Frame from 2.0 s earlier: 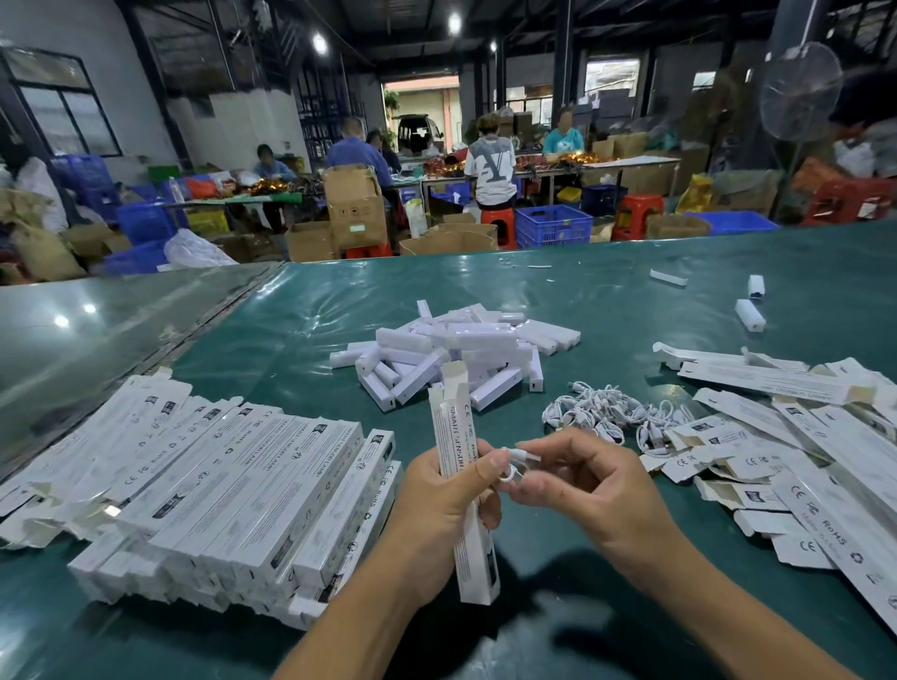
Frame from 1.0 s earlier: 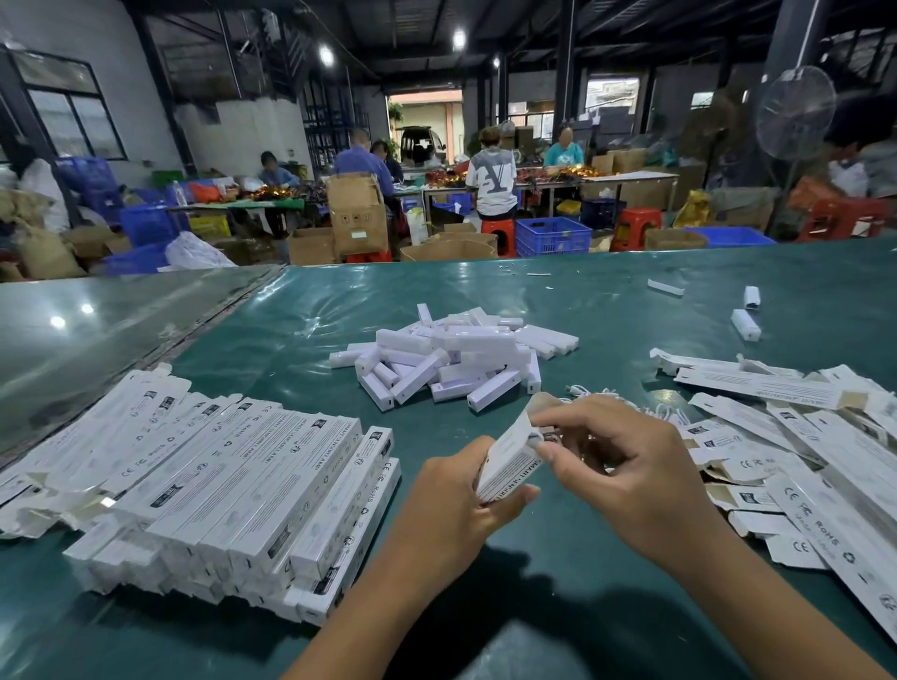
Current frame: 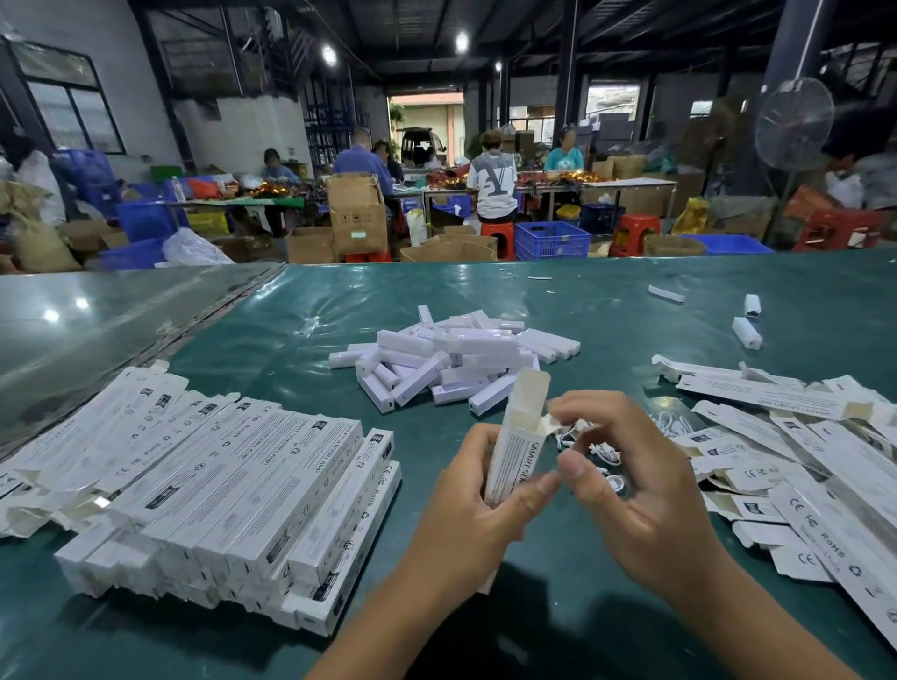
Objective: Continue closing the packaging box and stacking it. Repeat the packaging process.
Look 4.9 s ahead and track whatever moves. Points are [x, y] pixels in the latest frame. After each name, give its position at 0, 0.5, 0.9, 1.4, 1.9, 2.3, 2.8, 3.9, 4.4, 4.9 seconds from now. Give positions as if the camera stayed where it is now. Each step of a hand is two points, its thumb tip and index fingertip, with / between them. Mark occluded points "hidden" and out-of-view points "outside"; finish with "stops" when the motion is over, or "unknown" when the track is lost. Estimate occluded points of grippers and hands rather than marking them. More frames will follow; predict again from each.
long white printed packaging box: [510, 470] [516, 499] [539, 508] [554, 508] [555, 512] [552, 515] [552, 518] [436, 423] [363, 438] [331, 484]
left hand: [561, 474]/[537, 459] [570, 484]/[547, 450] [534, 463]/[525, 403] [562, 475]/[557, 425] [559, 483]/[552, 430] [560, 481]/[531, 433] [560, 477]/[557, 424] [452, 433]/[447, 360] [355, 447]/[349, 424] [556, 531]/[558, 505]
right hand: [566, 444]/[552, 409] [557, 456]/[531, 418] [571, 439]/[540, 423] [593, 407]/[537, 401] [590, 418]/[544, 410] [567, 436]/[540, 425] [570, 434]/[544, 418] [554, 442]/[552, 428] [553, 453]/[551, 448] [714, 453]/[711, 440]

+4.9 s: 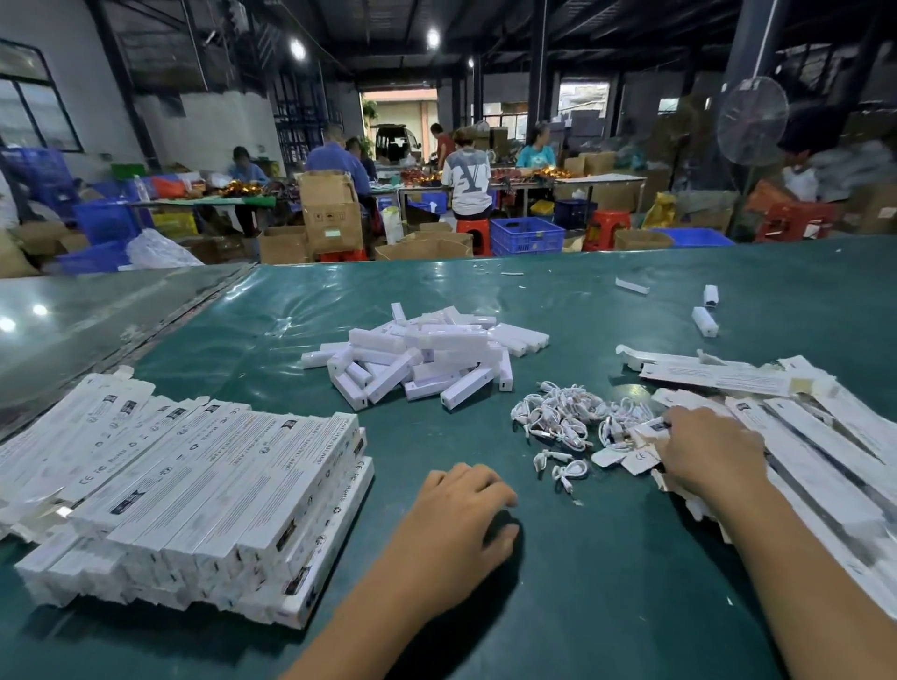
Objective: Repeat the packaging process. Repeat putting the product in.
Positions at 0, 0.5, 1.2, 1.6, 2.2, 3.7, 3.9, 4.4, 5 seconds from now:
long white printed packaging box: hidden hidden [525, 472] [499, 464] [481, 471] [490, 461] [484, 465] [483, 466] [505, 503]
left hand: [521, 514]/[523, 491] [516, 512]/[518, 495] [514, 497]/[493, 392] [534, 496]/[498, 452] [495, 497]/[493, 474] [495, 481]/[497, 411] [484, 477]/[489, 420] [481, 482]/[486, 437] [508, 518]/[510, 464]
right hand: [671, 435]/[669, 424] [708, 435]/[716, 425] [506, 476]/[503, 477] [510, 429]/[508, 417] [542, 417]/[539, 387] [526, 412]/[531, 404] [514, 421]/[495, 415] [520, 416]/[491, 414] [523, 450]/[484, 415]

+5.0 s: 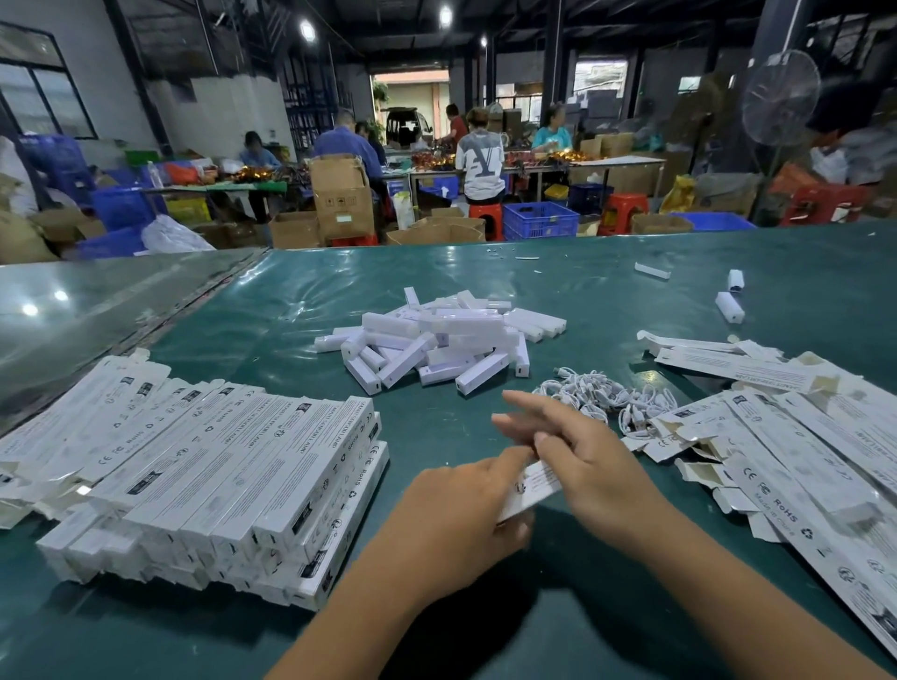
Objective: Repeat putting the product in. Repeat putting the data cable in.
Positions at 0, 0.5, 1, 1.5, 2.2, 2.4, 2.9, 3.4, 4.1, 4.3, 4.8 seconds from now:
long white printed packaging box: [524, 491] [431, 466] [457, 438] [461, 419] [497, 429] [491, 432] [509, 461] [456, 415] [458, 432] [469, 447] [458, 465]
white rectangular lamp: hidden hidden hidden [579, 379] [588, 354] [572, 370] [589, 409] hidden hidden hidden hidden
coiled white data cable: hidden hidden hidden hidden hidden hidden hidden [570, 453] [562, 425] [527, 435] [509, 448]
left hand: [528, 505]/[529, 450] [443, 394]/[430, 389] [509, 431]/[486, 439] [498, 421]/[484, 426] [525, 445]/[509, 436] [520, 441]/[504, 435] [543, 468]/[533, 447] [495, 415]/[482, 409] [494, 429]/[490, 439] [518, 437]/[504, 437] [500, 435]/[496, 442]
right hand: [543, 437]/[503, 400] [542, 415]/[526, 415] [471, 355]/[482, 369] [582, 362]/[586, 344] [636, 330]/[620, 334] [618, 343]/[593, 352] [623, 359]/[603, 383] [555, 441]/[583, 434] [559, 391]/[569, 418] [534, 394]/[524, 412] [513, 433]/[507, 429]

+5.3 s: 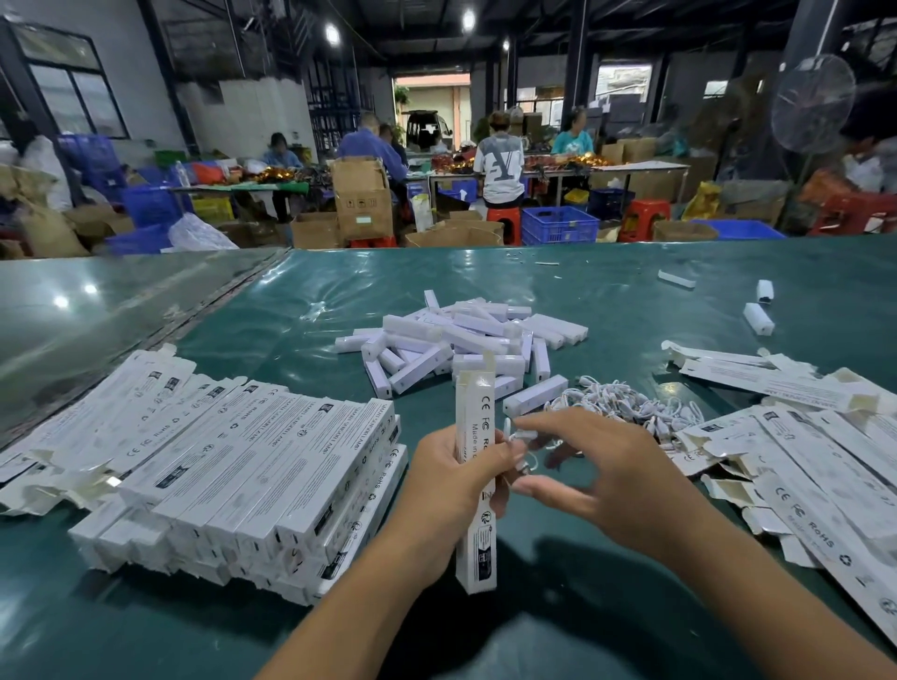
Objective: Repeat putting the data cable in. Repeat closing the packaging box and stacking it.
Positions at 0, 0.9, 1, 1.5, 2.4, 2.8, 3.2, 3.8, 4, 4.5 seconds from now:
long white printed packaging box: [476, 480] [469, 492] [468, 493] [473, 491] [505, 449] [501, 447] [509, 444] [531, 461] [535, 460] [539, 458]
coiled white data cable: [519, 451] [513, 467] [513, 469] [527, 468] hidden hidden hidden hidden hidden hidden
left hand: [526, 447]/[522, 460] [521, 452]/[520, 464] [520, 456]/[519, 468] [525, 454]/[515, 473] [531, 457]/[501, 453] [534, 456]/[509, 451] [541, 456]/[529, 431] [568, 459]/[545, 408] [584, 474]/[535, 411] [586, 473]/[536, 405]
right hand: [517, 485]/[512, 420] [528, 457]/[500, 424] [522, 468]/[495, 432] [524, 478]/[513, 446] [544, 421]/[536, 403] [529, 429]/[517, 422] [545, 433]/[522, 398] [563, 397]/[538, 398] [550, 408]/[530, 413] [557, 405]/[534, 399]

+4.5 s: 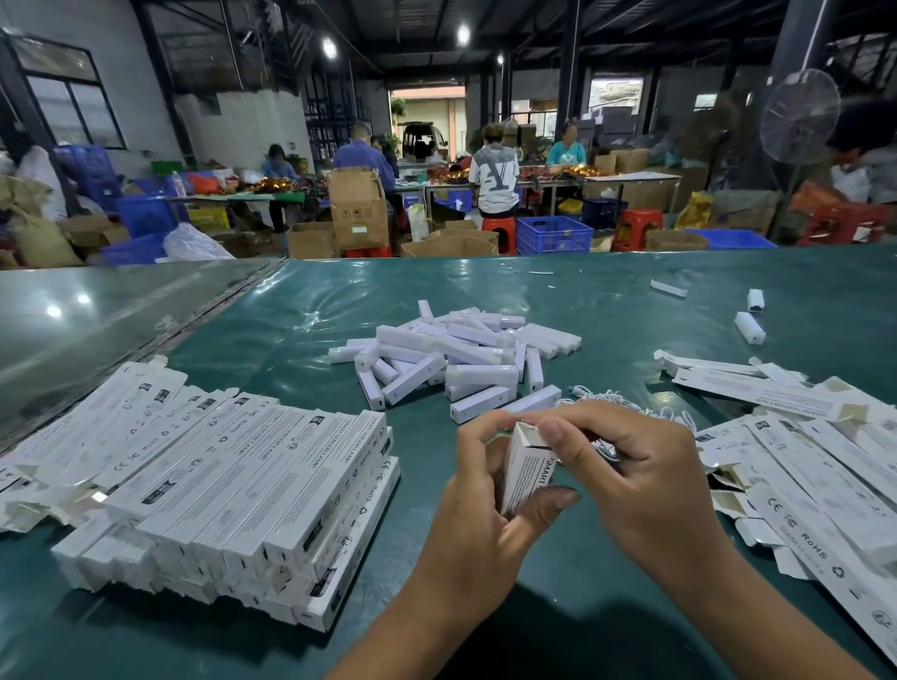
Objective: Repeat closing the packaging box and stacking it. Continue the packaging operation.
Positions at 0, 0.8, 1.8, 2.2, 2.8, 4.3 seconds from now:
long white printed packaging box: [526, 474] [508, 468] [212, 388] [194, 434] [187, 441] [187, 441]
left hand: [576, 486]/[526, 418] [537, 482]/[502, 418] [211, 394]/[184, 412] [228, 418]/[202, 414] [492, 410]/[484, 388] [523, 475]/[518, 461]
right hand: [546, 418]/[523, 412] [543, 438]/[528, 401] [537, 444]/[525, 437] [536, 444]/[529, 443] [638, 435]/[657, 419] [648, 374]/[636, 371]

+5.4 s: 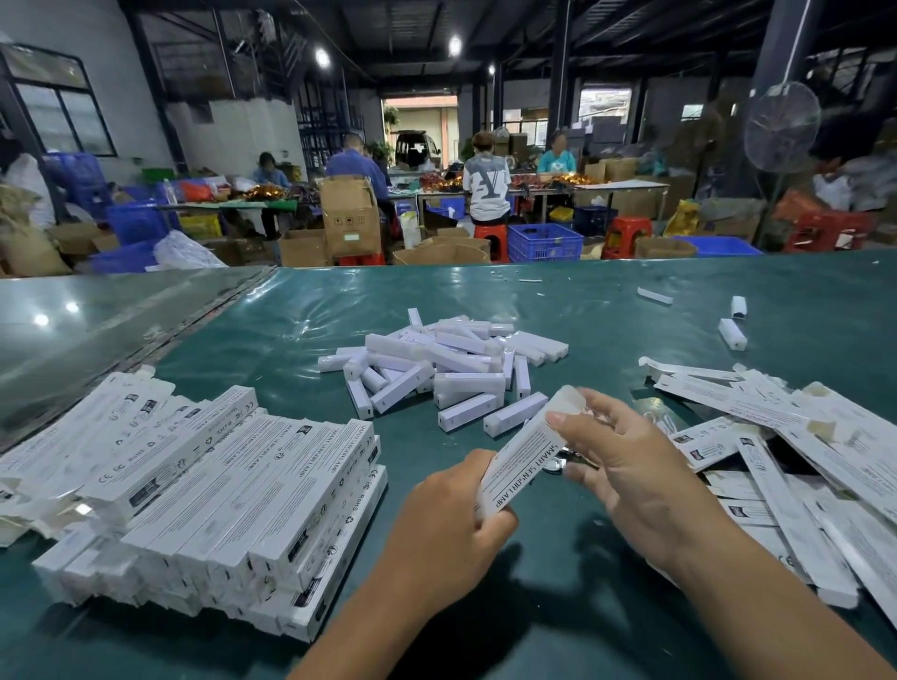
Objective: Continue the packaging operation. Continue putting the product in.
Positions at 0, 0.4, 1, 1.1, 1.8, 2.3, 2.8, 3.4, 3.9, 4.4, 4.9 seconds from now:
long white printed packaging box: [519, 460] [503, 470] [508, 476] [509, 477] [527, 527] [449, 465] [475, 450] [490, 459] [480, 464] [483, 443] [459, 439]
white rectangular lamp: [516, 414] [516, 414] [516, 414] [516, 414] [516, 414] [516, 414] [546, 413] [594, 412] [579, 430] hidden hidden
left hand: [505, 507]/[509, 478] [503, 510]/[515, 508] [503, 517]/[516, 504] [506, 521]/[517, 517] [545, 559]/[533, 548] [482, 454]/[488, 435] [512, 463]/[499, 473] [506, 469]/[476, 480] [506, 474]/[473, 487] [509, 460]/[489, 475] [494, 441]/[481, 462]
right hand: [554, 423]/[548, 395] [531, 414]/[509, 401] [540, 422]/[513, 408] [540, 425]/[512, 411] [545, 475]/[493, 436] [515, 469]/[489, 468] [501, 390]/[500, 379] [639, 394]/[603, 394] [609, 408]/[576, 412] [576, 399]/[570, 396] [544, 460]/[553, 450]

